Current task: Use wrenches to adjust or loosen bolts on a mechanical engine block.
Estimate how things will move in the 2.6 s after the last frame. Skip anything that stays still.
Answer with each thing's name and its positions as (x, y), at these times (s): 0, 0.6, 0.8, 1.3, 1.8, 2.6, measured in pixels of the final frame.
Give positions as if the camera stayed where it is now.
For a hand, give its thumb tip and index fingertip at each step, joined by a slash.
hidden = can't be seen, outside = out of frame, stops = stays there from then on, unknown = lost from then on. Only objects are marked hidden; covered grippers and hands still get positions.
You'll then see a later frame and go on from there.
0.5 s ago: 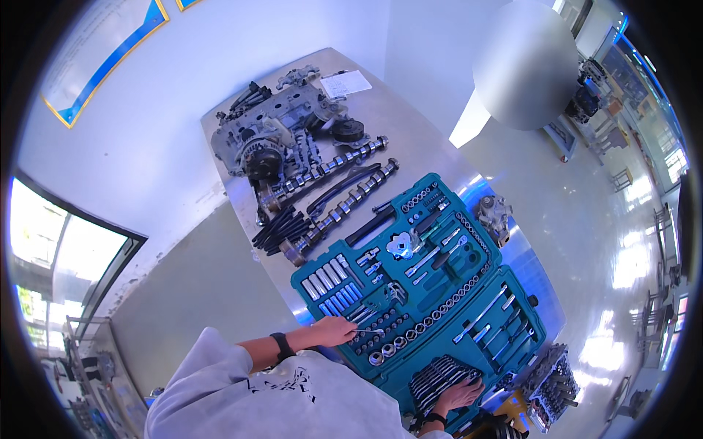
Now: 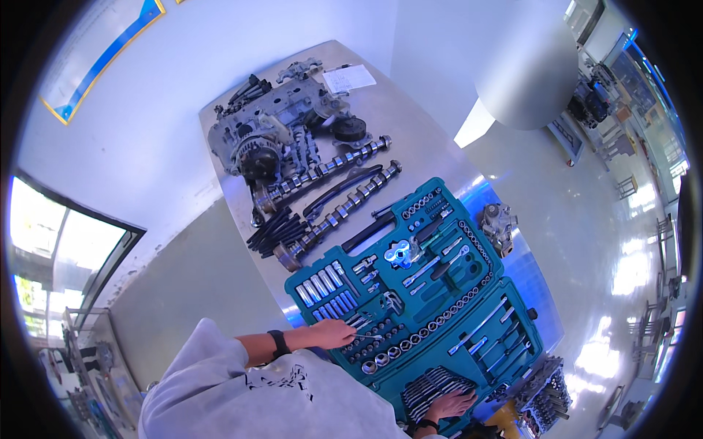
silver combination wrench: (359, 336) (416, 337) (426, 362) (413, 401) (432, 387) hidden
left hand: (352, 337)/(348, 336) (417, 344)/(419, 345) (430, 368)/(432, 370) (426, 392)/(424, 395) (416, 394)/(431, 387) (416, 388)/(432, 384)
right hand: (465, 388)/(476, 391) (395, 370)/(400, 362) (401, 387)/(403, 389) (397, 420)/(397, 421) (417, 403)/(415, 405) (414, 394)/(415, 397)

